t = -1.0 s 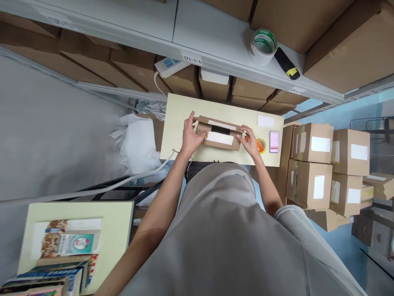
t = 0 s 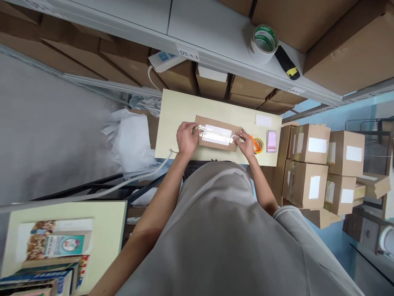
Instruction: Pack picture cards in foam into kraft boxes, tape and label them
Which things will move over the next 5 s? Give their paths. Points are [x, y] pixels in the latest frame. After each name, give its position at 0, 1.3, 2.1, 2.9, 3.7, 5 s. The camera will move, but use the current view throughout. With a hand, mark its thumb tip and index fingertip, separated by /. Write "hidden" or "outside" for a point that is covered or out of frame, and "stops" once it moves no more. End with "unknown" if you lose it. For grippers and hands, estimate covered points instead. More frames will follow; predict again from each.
orange and blue tape dispenser: [257, 146] [252, 137] [216, 137] [213, 138] [222, 136] [249, 141]
left hand: [198, 130]/[199, 126] [198, 134]/[199, 127] [193, 125]/[205, 131] [201, 131]/[201, 131] [183, 125]/[182, 126] [198, 131]/[196, 130]
right hand: [233, 136]/[234, 135] [249, 142]/[250, 141] [217, 144]/[220, 139] [213, 147]/[224, 142] [221, 144]/[233, 140] [244, 149]/[257, 148]

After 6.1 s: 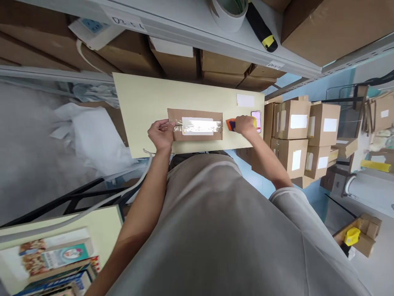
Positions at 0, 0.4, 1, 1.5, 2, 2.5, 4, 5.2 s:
kraft cardboard box: [196, 126] [196, 126] [197, 126] [197, 126] [185, 111] [174, 105] [165, 99] [165, 99]
orange and blue tape dispenser: [240, 124] [234, 120] [235, 121] [235, 121] [235, 121] [235, 121] [218, 141] [227, 146]
left hand: [174, 122]/[169, 122] [170, 123]/[167, 123] [173, 124]/[169, 123] [171, 125]/[170, 122] [163, 135]/[162, 125] [165, 133]/[149, 123] [211, 145]/[205, 138] [216, 145]/[216, 146]
right hand: [233, 130]/[237, 124] [231, 125]/[234, 121] [213, 126]/[219, 124] [219, 122]/[220, 128] [211, 129]/[210, 134] [207, 127]/[207, 122] [220, 150]/[217, 145] [229, 153]/[232, 150]

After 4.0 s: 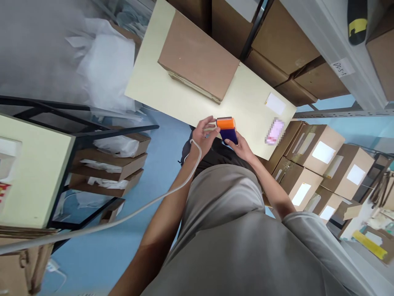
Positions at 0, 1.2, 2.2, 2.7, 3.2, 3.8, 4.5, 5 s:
kraft cardboard box: [199, 58] [199, 58] [199, 58] [196, 53] [217, 58] [221, 65] [219, 69] [206, 82]
orange and blue tape dispenser: [227, 130] [233, 142] [242, 115] [240, 115] [230, 120] [251, 136] [255, 106] [212, 118]
left hand: [218, 128]/[215, 118] [223, 132]/[222, 133] [201, 94]/[200, 96] [206, 81]/[199, 76] [227, 86]/[212, 68] [229, 89]/[220, 78] [219, 92]/[211, 80] [196, 83]/[182, 63]
right hand: [225, 138]/[224, 133] [231, 149]/[237, 149] [236, 121]/[241, 121] [233, 120]/[238, 121] [225, 127]/[229, 127] [245, 138]/[249, 139] [251, 112]/[255, 109] [213, 125]/[212, 121]

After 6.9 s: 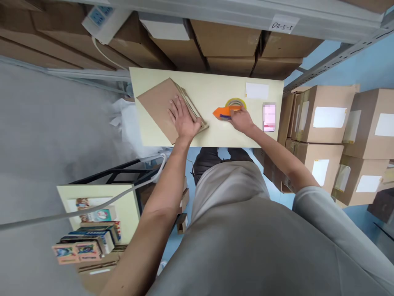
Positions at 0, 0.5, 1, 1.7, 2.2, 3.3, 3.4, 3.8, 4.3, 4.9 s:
kraft cardboard box: [171, 110] [172, 112] [173, 113] [172, 113] [172, 112] [140, 114] [140, 114] [140, 114] [172, 115] [167, 115]
orange and blue tape dispenser: [230, 111] [226, 106] [222, 101] [226, 110] [226, 110] [181, 27] outside outside outside outside
left hand: [202, 118]/[182, 97] [203, 120]/[186, 98] [202, 123]/[188, 102] [185, 117]/[185, 105] [185, 119]/[186, 105] [158, 54]/[164, 51] outside [139, 62]/[135, 42] [146, 91]/[140, 83] [148, 113]/[150, 109]

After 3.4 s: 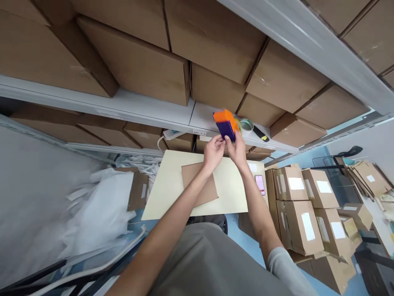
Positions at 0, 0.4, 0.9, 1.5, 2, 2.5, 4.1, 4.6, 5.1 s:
kraft cardboard box: [200, 183] [200, 183] [201, 184] [209, 183] [208, 179] stops
orange and blue tape dispenser: [226, 126] [214, 117] stops
left hand: [225, 142]/[225, 136] [208, 156]/[207, 148] [184, 168]/[178, 163] [190, 183]/[187, 180] [187, 180]/[187, 179] [193, 189]/[190, 182] unknown
right hand: [223, 130]/[225, 124] [213, 122]/[217, 113] unknown

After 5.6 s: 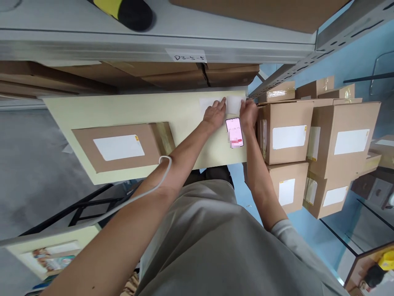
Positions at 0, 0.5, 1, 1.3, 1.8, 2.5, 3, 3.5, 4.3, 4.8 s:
white adhesive label: [231, 104] [236, 112] [230, 120] [154, 136] [49, 213] outside outside outside outside outside
left hand: [230, 118]/[229, 105] [227, 122]/[229, 103] [226, 117]/[223, 109] [165, 144]/[179, 147] [86, 190]/[97, 184] outside/[22, 220] outside outside [14, 204]/[17, 201] outside
right hand: [243, 98]/[240, 104] [245, 111]/[240, 116] [233, 124]/[230, 125] [176, 152]/[176, 144] [109, 189]/[124, 178] outside/[18, 194] outside/[0, 200] outside outside outside

